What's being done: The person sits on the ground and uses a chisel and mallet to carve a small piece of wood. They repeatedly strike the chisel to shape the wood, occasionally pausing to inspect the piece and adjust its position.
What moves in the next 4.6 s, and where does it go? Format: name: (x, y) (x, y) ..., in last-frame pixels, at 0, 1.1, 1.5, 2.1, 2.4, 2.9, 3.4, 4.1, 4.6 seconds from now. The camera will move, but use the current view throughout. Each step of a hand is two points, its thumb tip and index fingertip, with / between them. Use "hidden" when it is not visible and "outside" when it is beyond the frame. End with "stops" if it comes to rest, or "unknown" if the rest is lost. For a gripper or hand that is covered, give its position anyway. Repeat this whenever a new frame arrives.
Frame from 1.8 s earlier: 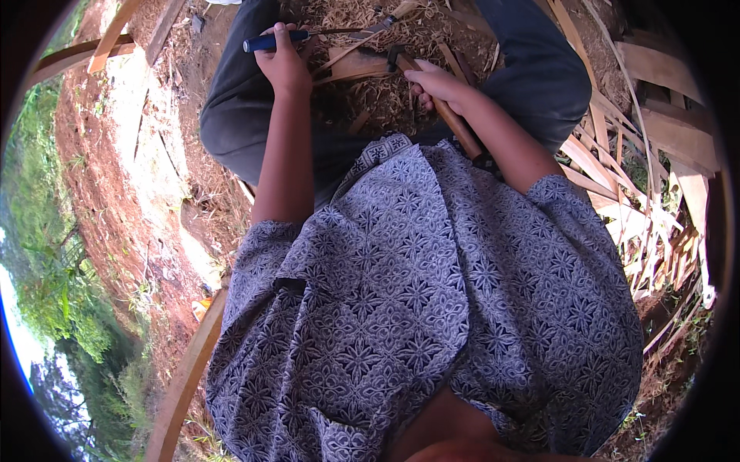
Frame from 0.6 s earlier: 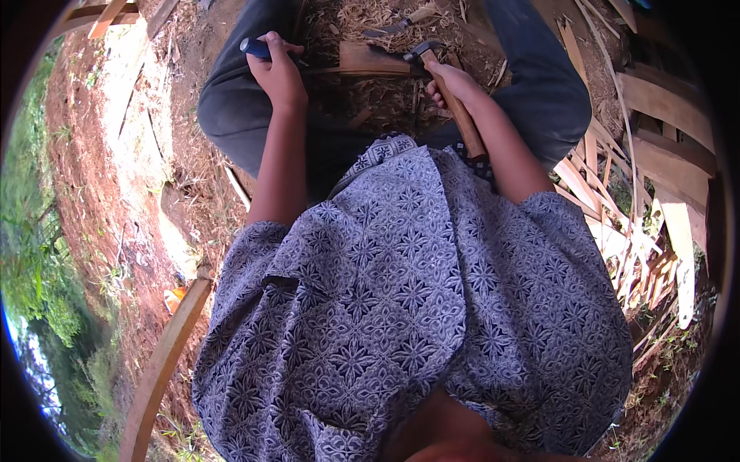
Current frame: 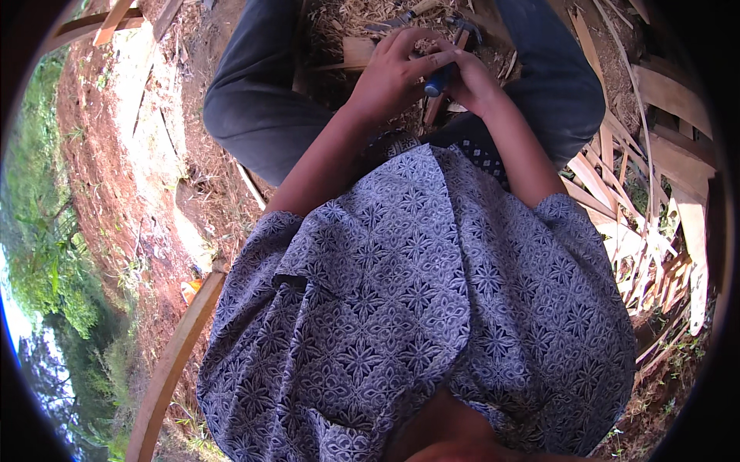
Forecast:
blue-handled chisel: (437, 79) (445, 64) (464, 66) (471, 66) (471, 64) (472, 62) (492, 46) (584, 125) hidden
long thin wooden strip: hidden (348, 15) (357, 3) (309, 13) (301, 18) (306, 17) (468, 10) hidden hidden
tapered wooden strip: hidden hidden hidden hidden hidden hidden (373, 57) (322, 43) (321, 56)
left hand: (431, 79)/(451, 53) (364, 40)/(365, 22) (366, 35)/(374, 14) (355, 32)/(367, 13) (358, 35)/(366, 17) (352, 31)/(370, 23) (362, 69)/(363, 56) (327, 50)/(317, 46) (324, 59)/(317, 52)
right hand: (448, 41)/(429, 44) (417, 56)/(416, 58) (430, 59)/(420, 54) (421, 67)/(423, 56) (422, 65)/(424, 52) (431, 50)/(427, 44) (479, 15)/(479, 14) (597, 105)/(591, 108) (575, 93)/(578, 86)

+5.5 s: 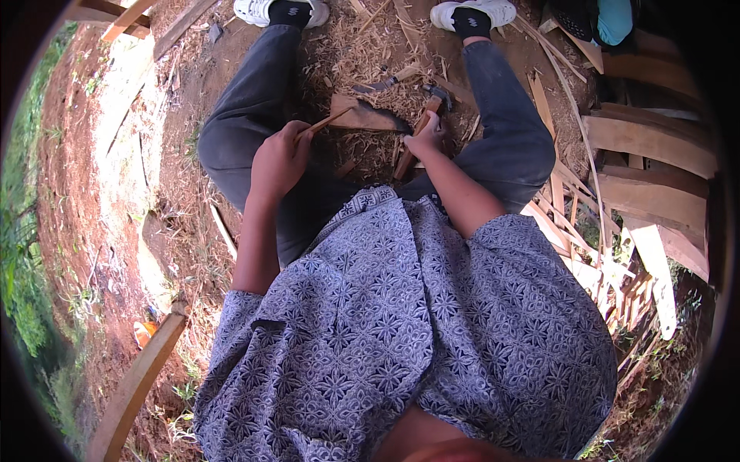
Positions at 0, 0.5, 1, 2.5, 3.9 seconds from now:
claw hammer with wooden handle: (420, 132) (467, 91) (537, 76) (526, 91) (526, 91)
tapered wooden strip: (324, 122) (329, 121) (324, 121) (342, 130) (322, 111)
carving knife with wooden handle: (391, 81) (391, 81) (391, 81) (386, 80) (389, 99)
left hand: (309, 134)/(306, 128) (313, 135)/(311, 127) (305, 129)/(302, 126) (330, 140)/(325, 137) (305, 102)/(305, 90)
right hand: (405, 136)/(431, 111) (465, 98)/(464, 91) (528, 77)/(522, 82) (398, 96)/(392, 80) (385, 105)/(382, 108)

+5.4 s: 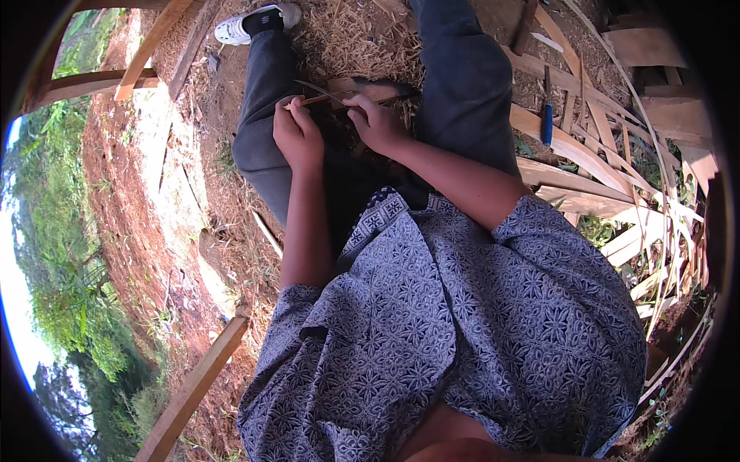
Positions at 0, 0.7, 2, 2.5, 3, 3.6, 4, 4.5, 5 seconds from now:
tapered wooden strip: (312, 100) (321, 103) (326, 101) (335, 103) (337, 105) (338, 103) (336, 103) (325, 99) (346, 105)
carving knife with wooden handle: (335, 98) (340, 100) (370, 99) (355, 106) (355, 107) (365, 98) (359, 103) (374, 99) (364, 105)
left hand: (295, 101)/(300, 100) (316, 102)/(312, 102) (319, 109)/(305, 133) (327, 120)/(316, 147) (330, 119)/(319, 150) (327, 115)/(317, 146) (324, 114)/(316, 146) (308, 108)/(301, 108) (349, 130)/(344, 128)
right hand: (352, 111)/(351, 104) (360, 114)/(357, 107) (377, 107)/(376, 102) (368, 102)/(368, 100) (365, 104)/(368, 102) (374, 100)/(378, 101) (367, 104)/(370, 104) (380, 99)/(383, 99) (372, 104)/(375, 106)

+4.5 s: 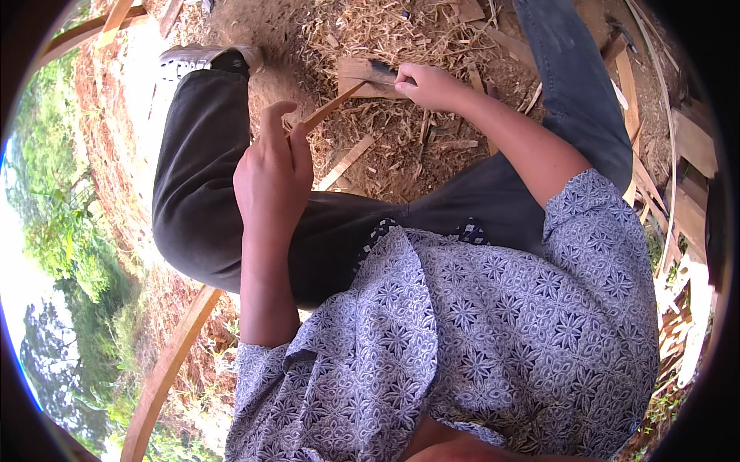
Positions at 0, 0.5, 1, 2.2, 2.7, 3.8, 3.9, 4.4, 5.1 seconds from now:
tapered wooden strip: (324, 112) (350, 120) (350, 117) (351, 111) (349, 111) (342, 112) (347, 110) (340, 113) (341, 118)
carving knife with wooden handle: (390, 83) (376, 96) (380, 87) (380, 84) (382, 86) (375, 90) (378, 84) (375, 92) (380, 95)
left hand: (300, 126)/(291, 120) (348, 155)/(343, 152) (342, 147)/(334, 148) (347, 142)/(336, 145) (348, 145)/(339, 144) (344, 138)/(335, 143) (348, 141)/(339, 143) (338, 139)/(330, 136) (336, 157)/(339, 148)
right hand: (397, 86)/(401, 84) (385, 99)/(390, 96) (388, 91)/(393, 88) (389, 87)/(393, 86) (390, 90)/(396, 89) (384, 95)/(392, 93) (386, 85)/(392, 85) (384, 97)/(390, 93) (388, 99)/(396, 96)

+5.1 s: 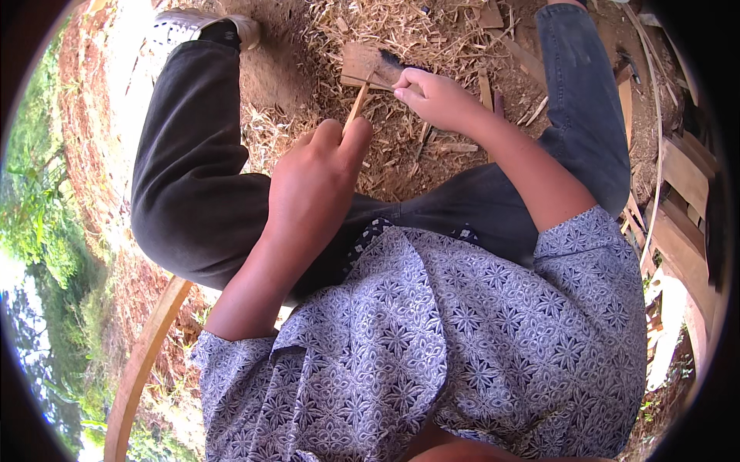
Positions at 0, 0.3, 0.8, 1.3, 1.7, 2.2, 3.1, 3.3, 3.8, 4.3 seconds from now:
tapered wooden strip: (356, 109) (360, 104) (356, 101) (364, 96) stops
carving knife with wooden handle: (386, 88) (389, 78) (385, 84) (386, 74) (379, 78) (381, 81) (381, 75) (378, 80) (385, 76) (389, 73)
left hand: (345, 150)/(351, 141) (353, 148)/(356, 137) (347, 140)/(343, 135) (348, 142)/(351, 135) (350, 140)/(353, 133) (346, 138)/(347, 131) (355, 134)/(353, 132) (351, 132)/(349, 131) (345, 137)/(344, 134) (354, 142)/(357, 129)
right hand: (396, 93)/(402, 91) (398, 84)/(405, 81) (395, 91)/(400, 88) (395, 78)/(399, 79) (389, 84)/(394, 83) (389, 86)/(394, 85) (393, 78)/(396, 80) (389, 85)/(394, 85) (395, 82)/(399, 82) (397, 79)/(402, 80)

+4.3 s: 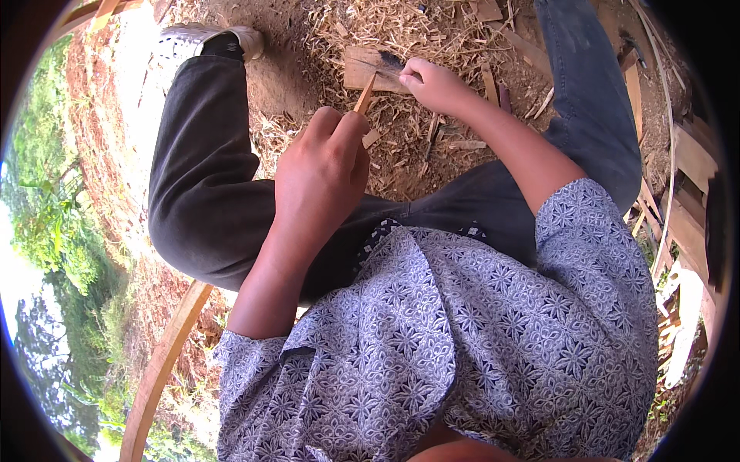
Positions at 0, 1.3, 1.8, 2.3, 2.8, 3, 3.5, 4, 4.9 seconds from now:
tapered wooden strip: (363, 100) (340, 107) (355, 99) (344, 113) (329, 110) (332, 109) (329, 114) (336, 110) (327, 113)
carving knife with wooden handle: (393, 74) (379, 86) (379, 73) (377, 83) (396, 66) (391, 69) (388, 71) (395, 69) (379, 75)
left hand: (358, 147)/(358, 134) (332, 99)/(322, 122) (349, 95)/(341, 119) (340, 116)/(335, 133) (319, 106)/(330, 118) (326, 105)/(334, 113) (319, 114)/(329, 123) stops
right hand: (400, 80)/(407, 80) (388, 92)/(390, 92) (386, 82)/(388, 81) (379, 82)/(399, 93) (396, 66)/(424, 80) (385, 71)/(423, 82) (384, 72)/(415, 85) (396, 68)/(426, 84) (376, 76)/(412, 93)

